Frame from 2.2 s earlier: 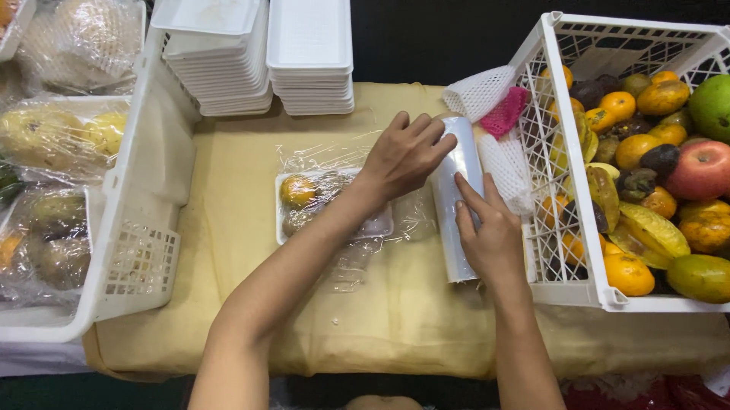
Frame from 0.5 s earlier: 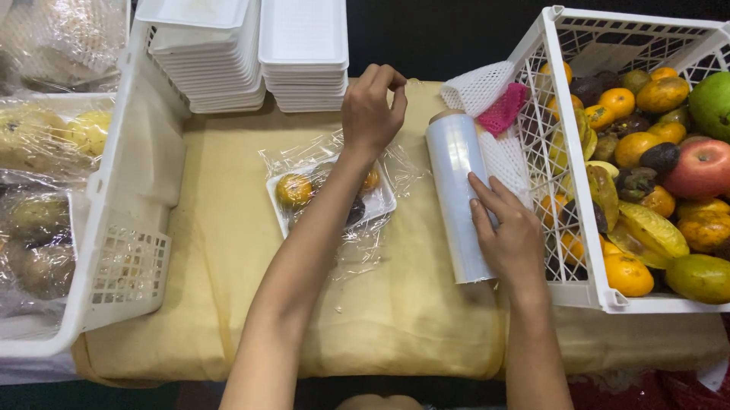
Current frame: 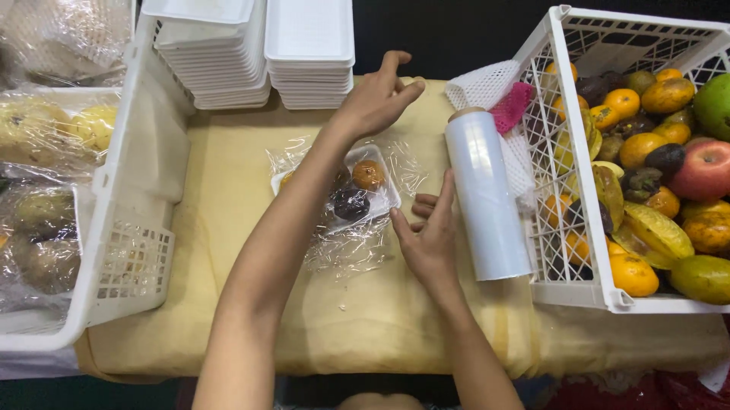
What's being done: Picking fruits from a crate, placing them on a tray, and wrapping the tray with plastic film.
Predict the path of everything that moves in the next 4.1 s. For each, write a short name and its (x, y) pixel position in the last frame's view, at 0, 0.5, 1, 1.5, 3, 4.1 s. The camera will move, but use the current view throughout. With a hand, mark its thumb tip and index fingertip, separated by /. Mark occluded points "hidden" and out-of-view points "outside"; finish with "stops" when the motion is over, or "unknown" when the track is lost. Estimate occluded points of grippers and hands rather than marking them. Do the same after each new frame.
white tray of fruit with plastic film: (336, 191) (339, 193) (337, 197) (331, 203) (317, 232) (323, 260)
left hand: (421, 84)/(406, 62) (384, 131)/(375, 135) (380, 119)/(371, 128) (371, 111)/(363, 123) (359, 109)/(355, 140) (335, 182)/(341, 155)
right hand: (392, 209)/(449, 169) (408, 189)/(439, 158) (413, 190)/(440, 164) (411, 194)/(435, 174) (342, 195)/(363, 154) (369, 209)/(382, 165)

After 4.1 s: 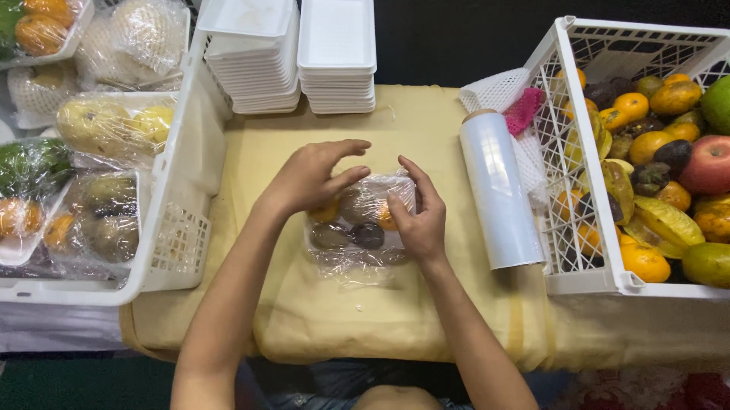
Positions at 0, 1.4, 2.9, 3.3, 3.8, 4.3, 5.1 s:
white tray of fruit with plastic film: (358, 216) (355, 221) (356, 219) (364, 183) (386, 151) (377, 146) (384, 201)
left hand: (363, 169)/(369, 147) (324, 180)/(338, 163) (313, 177)/(332, 166) (287, 145)/(281, 123) (370, 202)/(287, 181) (350, 170)/(299, 146) (364, 208)/(337, 156)
right hand: (392, 196)/(404, 157) (398, 185)/(388, 170) (341, 224)/(339, 170) (369, 178)/(378, 141) (419, 148)/(423, 143) (409, 168)/(425, 151) (407, 172)/(419, 145)

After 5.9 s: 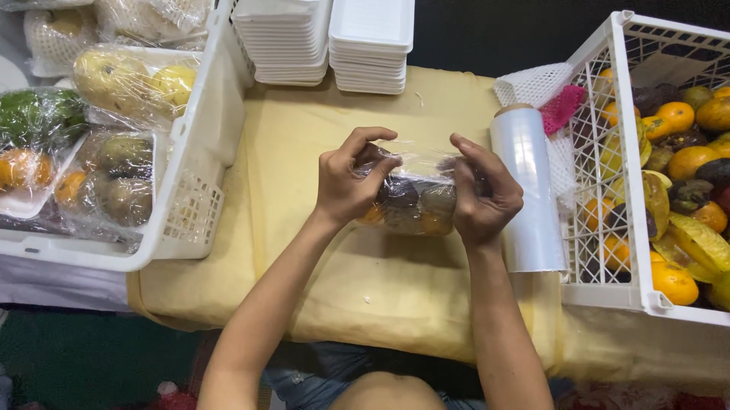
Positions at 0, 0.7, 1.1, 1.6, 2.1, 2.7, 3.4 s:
white tray of fruit with plastic film: (411, 200) (409, 203) (405, 204) (406, 206) (403, 166) (338, 137) (85, 94)
left hand: (398, 161)/(394, 139) (380, 175)/(399, 177) (395, 207)/(399, 180) (399, 204)/(399, 180) (328, 164)/(299, 132) (341, 184)/(308, 153) (19, 109)/(7, 81)
right hand: (456, 158)/(459, 151) (462, 176)/(450, 159) (423, 195)/(424, 181) (421, 211)/(436, 178) (446, 154)/(455, 151) (399, 176)/(409, 151) (217, 150)/(217, 83)

